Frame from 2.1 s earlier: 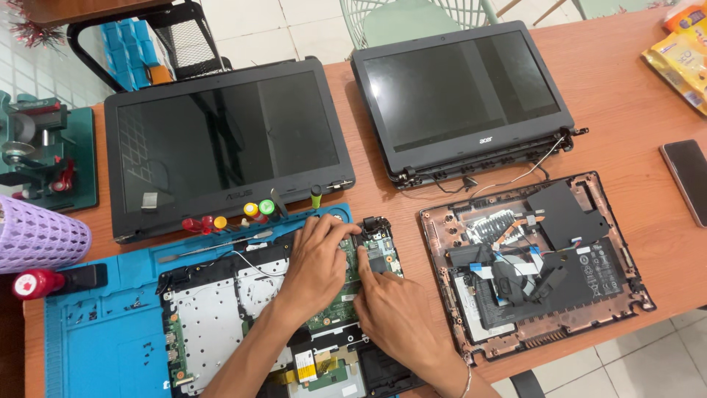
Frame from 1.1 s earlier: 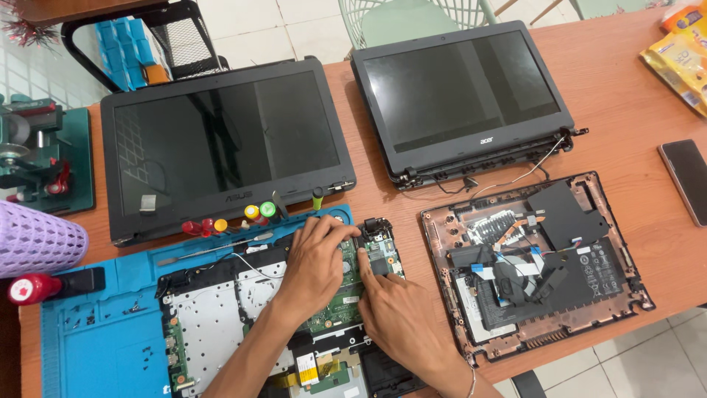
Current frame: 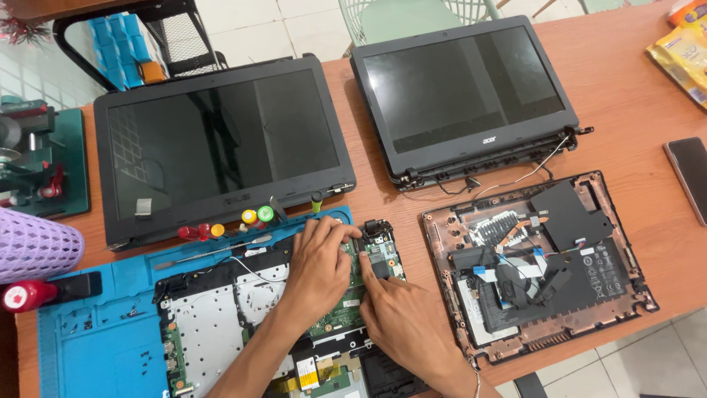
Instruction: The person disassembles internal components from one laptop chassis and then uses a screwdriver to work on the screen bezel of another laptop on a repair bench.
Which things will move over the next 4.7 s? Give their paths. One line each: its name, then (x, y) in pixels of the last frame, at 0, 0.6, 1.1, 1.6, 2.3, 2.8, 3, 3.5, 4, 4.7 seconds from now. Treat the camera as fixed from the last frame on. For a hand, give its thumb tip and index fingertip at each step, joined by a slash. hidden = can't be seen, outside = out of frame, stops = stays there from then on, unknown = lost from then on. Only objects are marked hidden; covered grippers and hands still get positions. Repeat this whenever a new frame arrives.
metal tweezers: (277, 209) (277, 209) (277, 209) (277, 209) (277, 209) (280, 210) (276, 211) (321, 239) (303, 230) (295, 238)
left hand: (341, 252)/(356, 237) (346, 249)/(359, 236) (348, 244)/(360, 232) (342, 253)/(359, 234) (271, 227)/(251, 200) (282, 220)/(274, 214) (277, 216)/(267, 211) (315, 234)/(311, 234) (297, 229)/(295, 227) (284, 237)/(285, 236)
right hand: (367, 299)/(368, 252) (368, 297)/(369, 254) (382, 265)/(381, 243) (381, 265)/(379, 242) (368, 267)/(368, 245) (367, 260)/(364, 237) (374, 258)/(373, 236) (381, 251)/(382, 243) (365, 255)/(364, 234) (357, 249)/(355, 232)

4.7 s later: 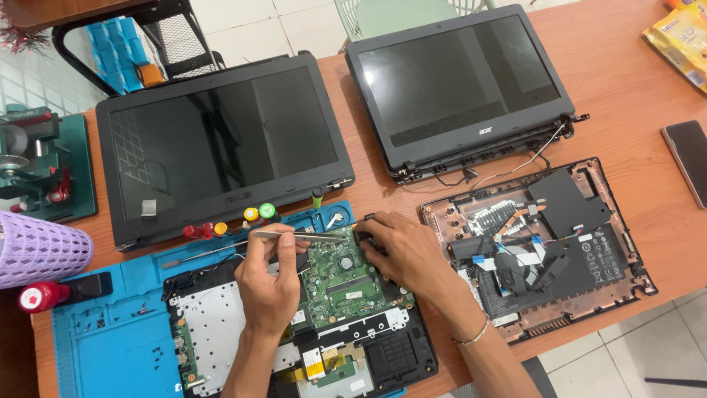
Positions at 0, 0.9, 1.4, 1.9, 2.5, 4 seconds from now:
metal tweezers: (300, 235) (307, 246) (301, 233) (298, 230) (297, 231) (280, 236)
left hand: (291, 235)/(291, 234) (305, 246)/(301, 240) (291, 234)/(294, 231) (278, 227)/(289, 228) (275, 226)/(288, 229) (270, 235)/(268, 236)
right hand: (363, 244)/(360, 228) (369, 249)/(362, 230) (377, 245)/(374, 234) (377, 247)/(374, 237) (366, 249)/(358, 228) (362, 251)/(360, 231)

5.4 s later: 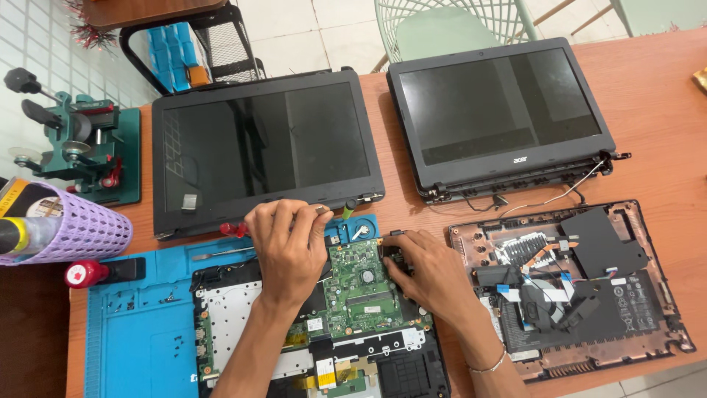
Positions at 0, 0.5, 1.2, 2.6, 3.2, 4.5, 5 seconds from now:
left hand: (331, 211)/(321, 213) (332, 212)/(324, 203) (372, 270)/(377, 258) (379, 251)/(371, 252) (382, 238)/(375, 238) (375, 251)/(381, 231) (375, 246)/(383, 224)
right hand: (386, 262)/(389, 244) (387, 262)/(390, 244) (393, 263)/(398, 246) (406, 260)/(412, 250) (407, 257)/(408, 239) (404, 256)/(393, 230) (405, 255)/(404, 232)

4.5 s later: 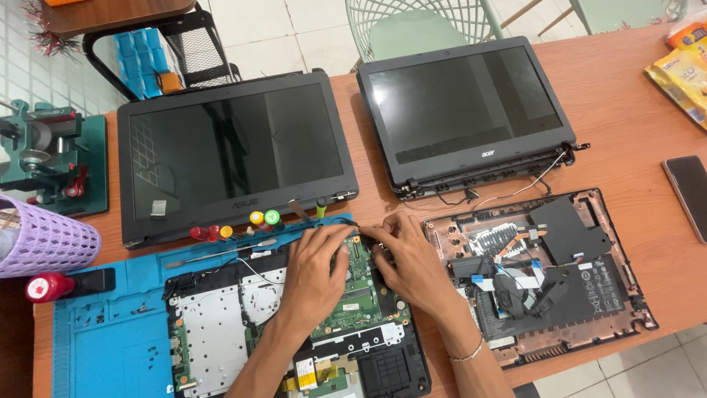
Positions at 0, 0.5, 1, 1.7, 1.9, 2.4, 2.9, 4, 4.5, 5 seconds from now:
laptop chassis with green motherboard: (296, 323) (296, 323) (296, 323) (295, 342) (299, 346) (301, 349) (304, 347) (316, 361) (362, 350) (474, 322)
left hand: (346, 248)/(351, 229) (346, 243)/(354, 221) (345, 255)/(349, 233) (175, 354)/(157, 335) (183, 375)/(165, 359) (192, 374)/(169, 361) (169, 380)/(165, 353) (182, 393)/(176, 375) (228, 360)/(222, 347) (347, 326)/(337, 307)
right hand: (375, 251)/(364, 227) (375, 251)/(374, 228) (392, 251)/(379, 229) (394, 278)/(400, 264) (396, 295)/(404, 273) (401, 300)/(404, 273) (404, 296)/(405, 269) (426, 310)/(426, 284) (484, 319)/(477, 283) (601, 304)/(595, 272)

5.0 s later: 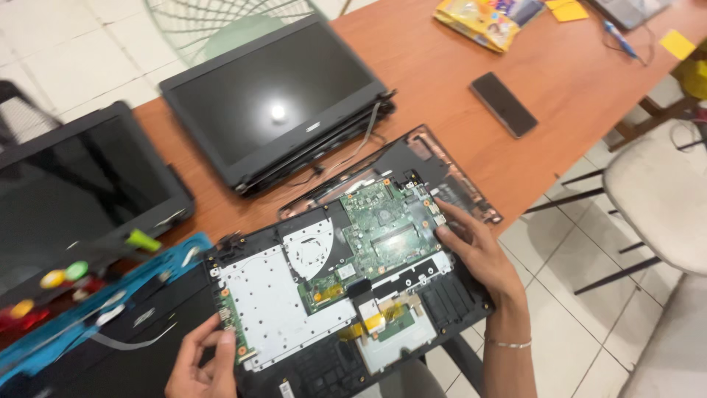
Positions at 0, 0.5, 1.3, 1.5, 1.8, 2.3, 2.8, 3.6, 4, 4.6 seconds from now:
laptop chassis with green motherboard: (346, 287) (382, 222) (388, 217) (386, 216) (388, 218) (383, 217) (386, 212) (384, 219) (385, 212) (372, 208)
left hand: (229, 337)/(219, 322) (296, 271)/(278, 253) (314, 274)/(293, 253) (316, 283)/(290, 252) (313, 286)/(293, 261) (306, 291)/(287, 267) (314, 288)/(290, 263) (313, 297)/(287, 277) (316, 281)/(286, 258) (311, 272)/(279, 255)
right hand: (439, 232)/(436, 205) (453, 170)/(450, 150) (451, 163)/(447, 147) (454, 161)/(449, 145) (468, 155)/(452, 143) (469, 148)/(450, 138) (470, 149)/(448, 137) (467, 159)/(449, 142) (471, 153)/(452, 137) (462, 145)/(442, 135)

